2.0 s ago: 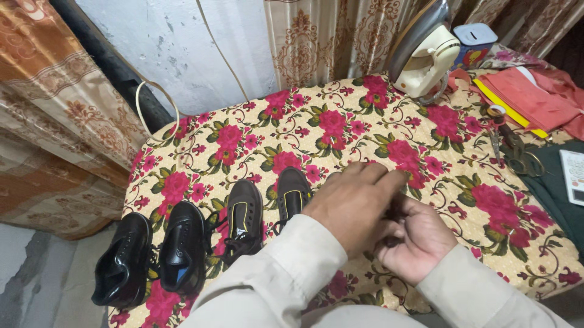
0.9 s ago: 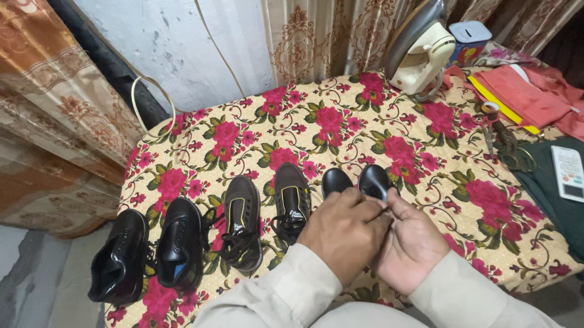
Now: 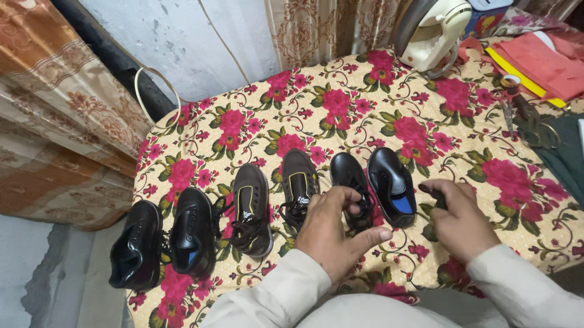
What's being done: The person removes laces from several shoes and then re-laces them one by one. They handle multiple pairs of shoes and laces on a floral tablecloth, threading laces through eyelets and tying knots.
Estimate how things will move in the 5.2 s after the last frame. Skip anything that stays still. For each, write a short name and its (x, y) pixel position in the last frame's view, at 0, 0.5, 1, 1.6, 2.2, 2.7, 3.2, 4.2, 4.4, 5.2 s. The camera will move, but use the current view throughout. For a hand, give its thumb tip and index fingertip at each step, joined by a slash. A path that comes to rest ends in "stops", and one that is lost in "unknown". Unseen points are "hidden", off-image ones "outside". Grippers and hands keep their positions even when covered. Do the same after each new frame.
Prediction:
black shoelace: (437, 197) (400, 178) stops
left hand: (384, 237)/(352, 200) (363, 214)/(330, 187) (350, 214)/(320, 192) (343, 215)/(318, 198) (345, 215)/(319, 200) (335, 227)/(313, 214) (313, 220)/(305, 216) (332, 229)/(316, 221) (338, 241)/(325, 229) (231, 257)/(226, 247)
right hand: (434, 212)/(423, 189) (426, 204)/(417, 174) (422, 232)/(399, 195) (418, 237)/(402, 200) (407, 229)/(402, 194) (411, 223)/(408, 189) (420, 162)/(412, 138) (402, 225)/(401, 206) (399, 220)/(394, 192) (379, 234)/(377, 195)

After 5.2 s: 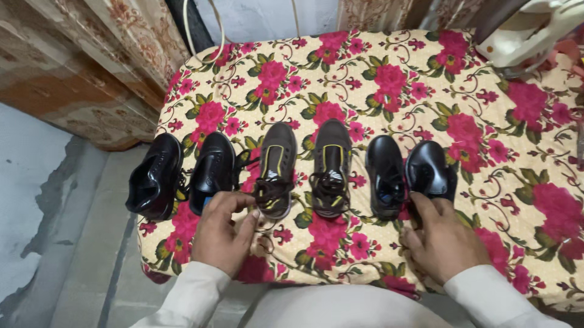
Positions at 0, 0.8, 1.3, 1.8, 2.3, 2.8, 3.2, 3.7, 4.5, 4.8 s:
black leather shoe with blue insole: (154, 178) (154, 178) (154, 178) (154, 178) (145, 163) (155, 108) (218, 64) (202, 65) stops
black shoelace: (183, 183) (183, 183) (183, 183) (183, 183) (183, 183) (183, 183) (182, 181) (181, 178) (201, 79) (203, 92)
left hand: (256, 215)/(252, 204) (185, 213)/(184, 199) (184, 226)/(186, 216) (219, 248)/(218, 243) (151, 203)/(140, 182) (157, 144)/(151, 132) (230, 96)/(229, 81) (190, 196)/(191, 164) (201, 87)/(202, 81) (187, 115)/(188, 105)
right hand: (408, 231)/(416, 191) (378, 217)/(407, 173) (405, 214)/(416, 191) (387, 214)/(403, 173) (385, 223)/(401, 179) (385, 224)/(400, 179) (385, 228)/(400, 183) (381, 223)/(396, 182) stops

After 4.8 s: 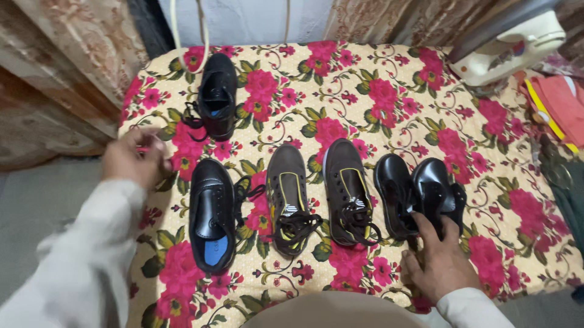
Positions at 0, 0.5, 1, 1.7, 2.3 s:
black leather shoe with blue insole: (213, 216) (211, 212) (265, 98) (261, 92) (261, 92)
black shoelace: (245, 194) (245, 194) (245, 194) (245, 194) (232, 110)
left hand: (164, 145)/(162, 131) (228, 266)/(210, 249) (274, 152)/(255, 136) (224, 207)/(219, 171) (242, 121)/(239, 111)

